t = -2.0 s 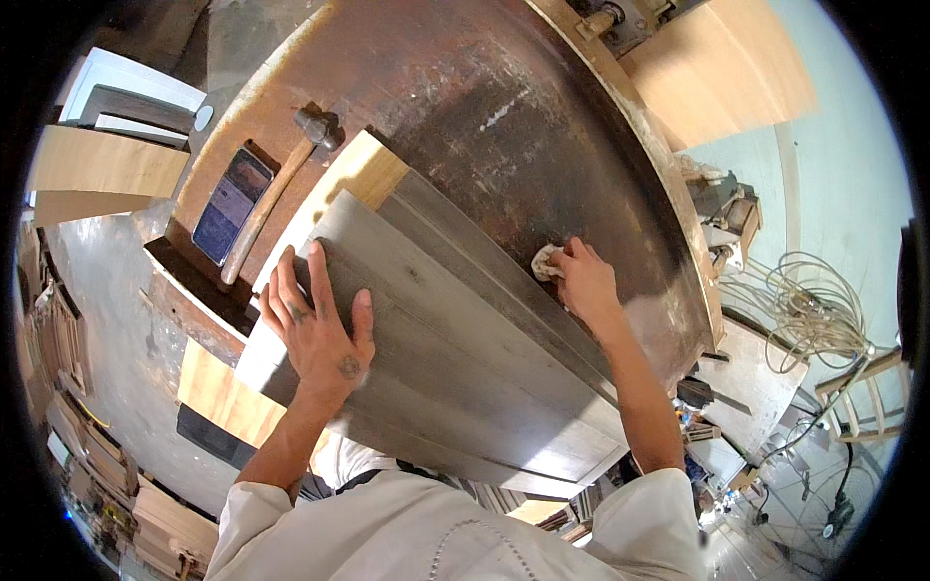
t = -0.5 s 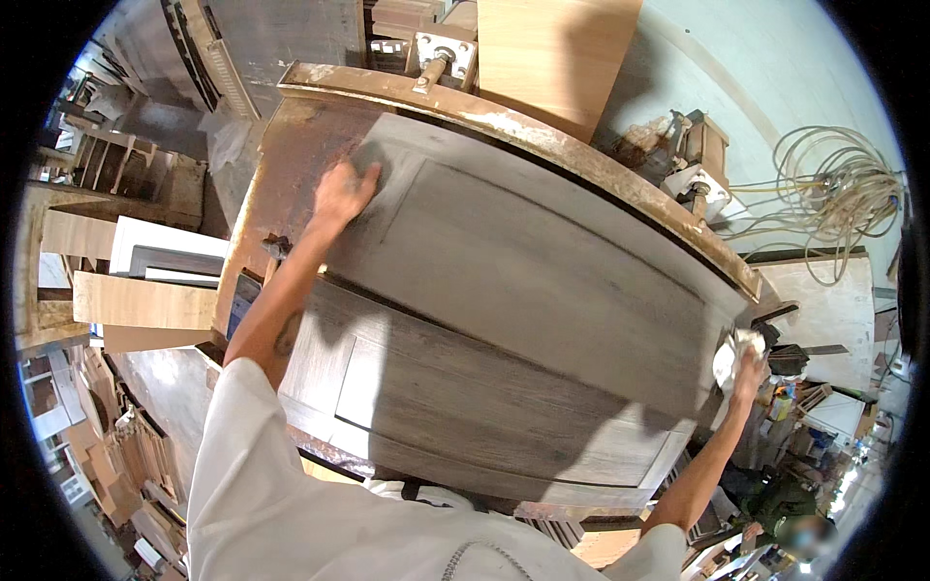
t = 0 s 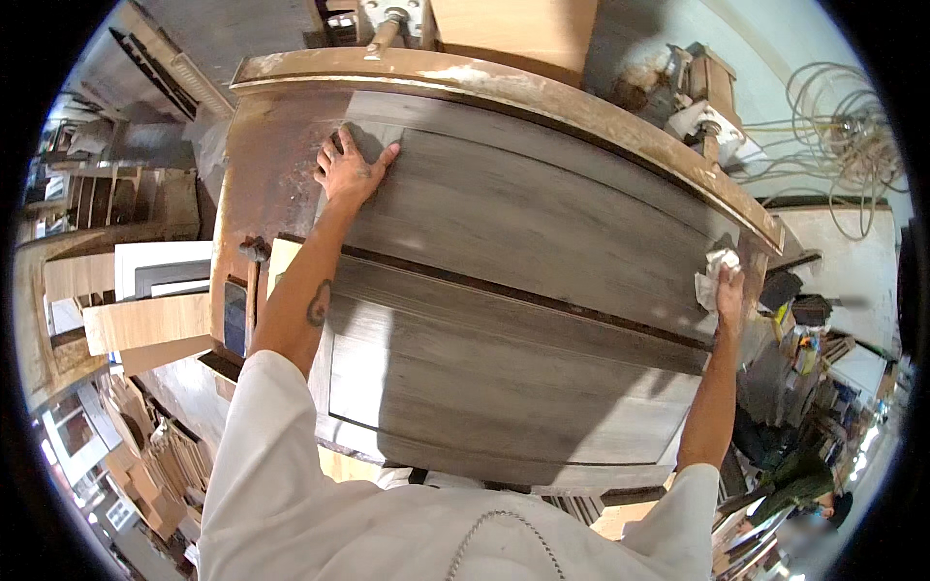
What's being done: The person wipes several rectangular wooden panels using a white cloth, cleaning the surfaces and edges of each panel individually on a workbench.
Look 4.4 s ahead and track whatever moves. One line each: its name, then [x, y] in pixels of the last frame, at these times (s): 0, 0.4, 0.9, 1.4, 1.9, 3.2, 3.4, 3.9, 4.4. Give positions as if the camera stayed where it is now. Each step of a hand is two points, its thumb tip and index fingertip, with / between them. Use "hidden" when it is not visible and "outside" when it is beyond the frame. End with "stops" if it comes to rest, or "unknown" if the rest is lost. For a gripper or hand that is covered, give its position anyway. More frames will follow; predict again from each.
grey wooden door panel: [530, 218] [555, 231] [560, 242] [579, 242] [579, 237] [543, 229] [546, 230] [550, 224] [562, 239]
left hand: [397, 151]/[341, 130] [418, 156]/[361, 138] unknown
right hand: [724, 265]/[739, 272] [725, 281]/[743, 299] [704, 269]/[723, 280] [705, 267]/[722, 278] [707, 267]/[724, 277] [714, 271]/[731, 282] [715, 267]/[733, 278] [714, 276]/[732, 289] [712, 270]/[728, 282]

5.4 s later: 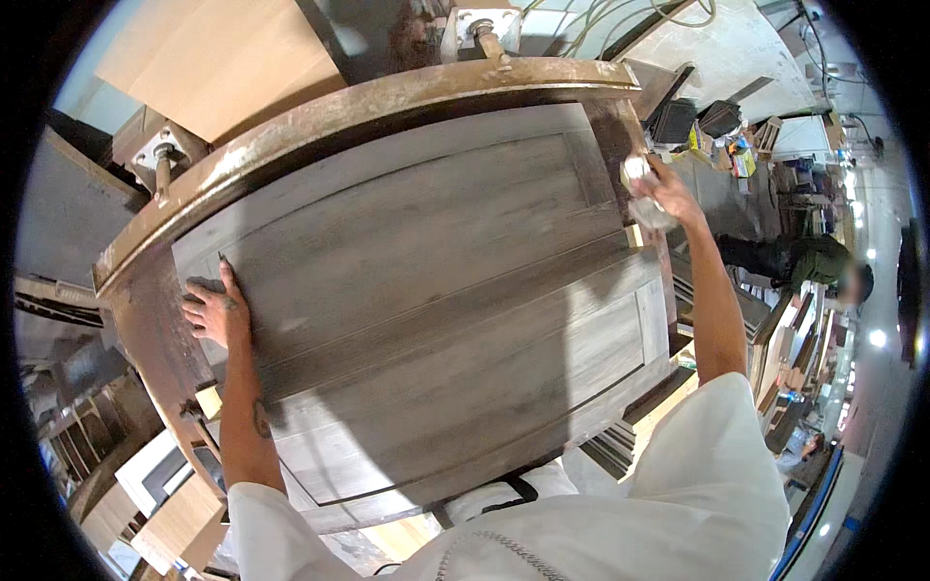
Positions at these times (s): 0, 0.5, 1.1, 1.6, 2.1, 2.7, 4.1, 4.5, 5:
white cloth: [642, 189] [611, 214] [616, 214] [617, 213] [615, 185] [591, 147] [693, 329] [660, 363] [658, 351]
grey wooden door panel: [407, 232] [414, 221] [404, 229] [406, 233] [390, 235] [370, 234] [496, 467] [510, 448] [493, 434]
right hand: [623, 180]/[633, 161] [593, 206]/[613, 193] [603, 199]/[618, 196] [607, 197]/[617, 190] [616, 169]/[624, 166] [594, 117]/[601, 124] [708, 328]/[699, 319] [685, 349]/[677, 338] [682, 338]/[673, 321]

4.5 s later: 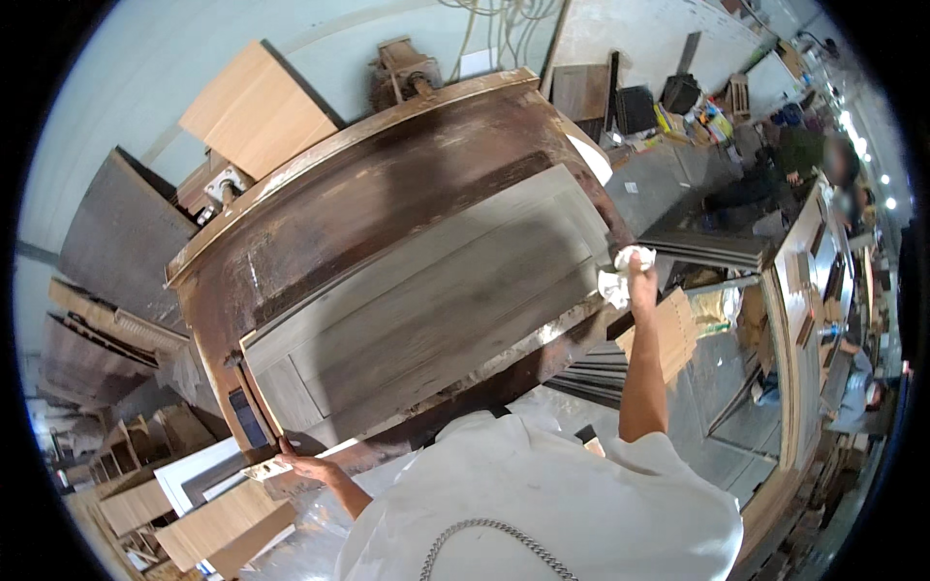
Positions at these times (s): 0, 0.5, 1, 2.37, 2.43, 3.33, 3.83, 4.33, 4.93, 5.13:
white cloth: [620, 276] [613, 263] [625, 256] [617, 382] [627, 388] [492, 496] [487, 279] [478, 199] [550, 163] [544, 176]
grey wooden door panel: [443, 302] [435, 300] [417, 315] [435, 328] stops
grey wooden door panel: hidden hidden hidden [609, 378] [620, 384] [367, 218] [376, 235] [359, 201] [392, 195] [384, 215]
left hand: [276, 464]/[278, 440] [277, 438]/[277, 433] [285, 433]/[285, 425] [588, 413]/[587, 392] [587, 423]/[587, 397] [461, 331]/[470, 309] [367, 281]/[380, 270] [375, 203]/[394, 205] [282, 233]/[254, 247] [284, 239]/[251, 257]
right hand: [635, 252]/[632, 251] [623, 239]/[621, 237] [631, 242]/[634, 239] [635, 364]/[627, 359] [644, 374]/[636, 368] [484, 485]/[444, 449] [492, 229]/[491, 242] [478, 166]/[470, 177] [525, 141]/[533, 139] [529, 147]/[539, 136]

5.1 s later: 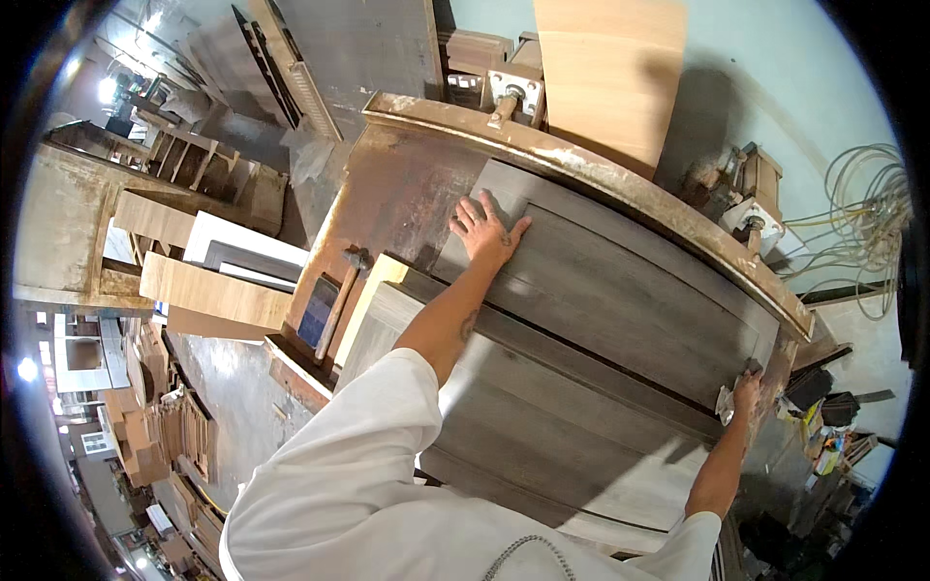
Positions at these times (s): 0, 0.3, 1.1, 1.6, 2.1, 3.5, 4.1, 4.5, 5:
white cloth: [727, 401] [728, 408] [715, 411] [716, 411] [718, 411] [721, 407] [785, 393] [778, 354] [767, 347]
grey wooden door panel: [618, 298] [620, 304] [635, 324] [635, 324] [629, 324] [619, 316] stops
left hand: [526, 219]/[479, 192] [524, 222]/[479, 199] [512, 217]/[470, 191] [511, 217]/[469, 192] [516, 217]/[472, 192] [509, 218]/[465, 196] [504, 217]/[463, 192] unknown
right hand: [746, 371]/[758, 370] [743, 379]/[759, 374] [742, 371]/[761, 373] [743, 371]/[762, 373] [745, 372]/[764, 373] [739, 364]/[761, 367] [782, 395]/[803, 385] [777, 362]/[791, 345] [759, 362]/[774, 347]

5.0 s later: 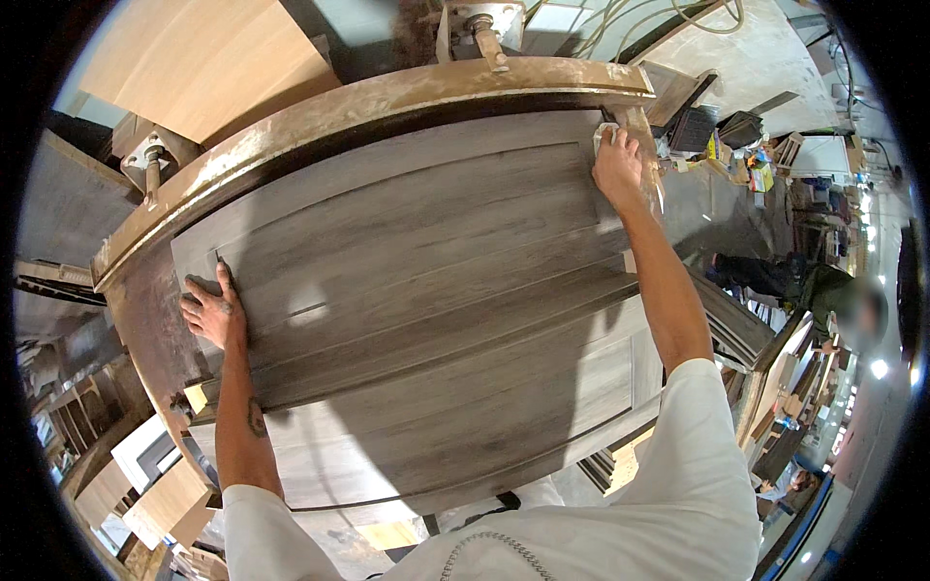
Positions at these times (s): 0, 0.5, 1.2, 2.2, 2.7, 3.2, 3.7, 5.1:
white cloth: [604, 137] [614, 172] [625, 239] [567, 138] [617, 143] [687, 193] hidden [663, 361]
grey wooden door panel: [407, 240] [409, 240] [411, 245] [369, 227] [397, 194] [351, 290] [408, 491] [469, 470]
left hand: [222, 269]/[184, 282] [225, 265]/[186, 279] [224, 266]/[185, 280] [196, 276]/[186, 266] [194, 251]/[198, 262] [130, 387]/[148, 340] [226, 532]/[223, 514] [249, 483]/[239, 478]
right hand: [606, 158]/[613, 131] [630, 172]/[618, 155] [619, 233]/[621, 213] [593, 104]/[598, 105] [629, 120]/[620, 119] [726, 200]/[717, 182] [696, 343]/[697, 332] [677, 365]/[691, 368]

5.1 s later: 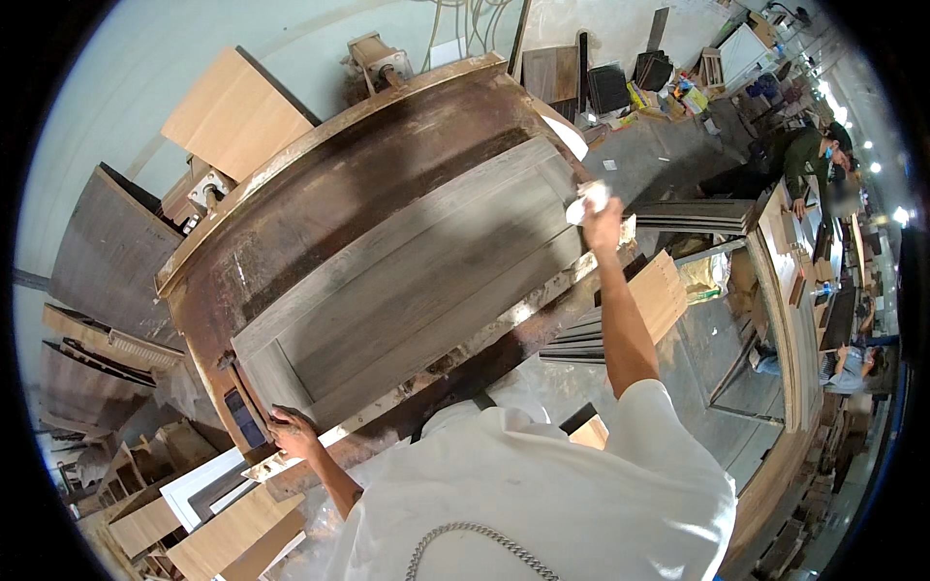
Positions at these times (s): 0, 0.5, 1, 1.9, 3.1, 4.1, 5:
white cloth: [587, 203] [641, 188] [633, 200] [625, 344] [351, 562] [453, 300] [500, 203]
grey wooden door panel: [429, 290] [400, 282] [390, 289] [410, 288] stops
grey wooden door panel: hidden hidden hidden hidden [447, 223] [348, 168] [350, 197]
left hand: [275, 411]/[268, 422] [269, 433]/[283, 425] [274, 443]/[285, 427] [373, 337]/[371, 325] [448, 337]/[452, 296] [329, 199]/[332, 199] [256, 230]/[242, 238]
right hand: [598, 199]/[617, 199] [626, 203]/[631, 200] [629, 205]/[636, 198] [644, 338]/[639, 330] [341, 538]/[253, 502] [451, 274]/[440, 262] [505, 162]/[498, 165]

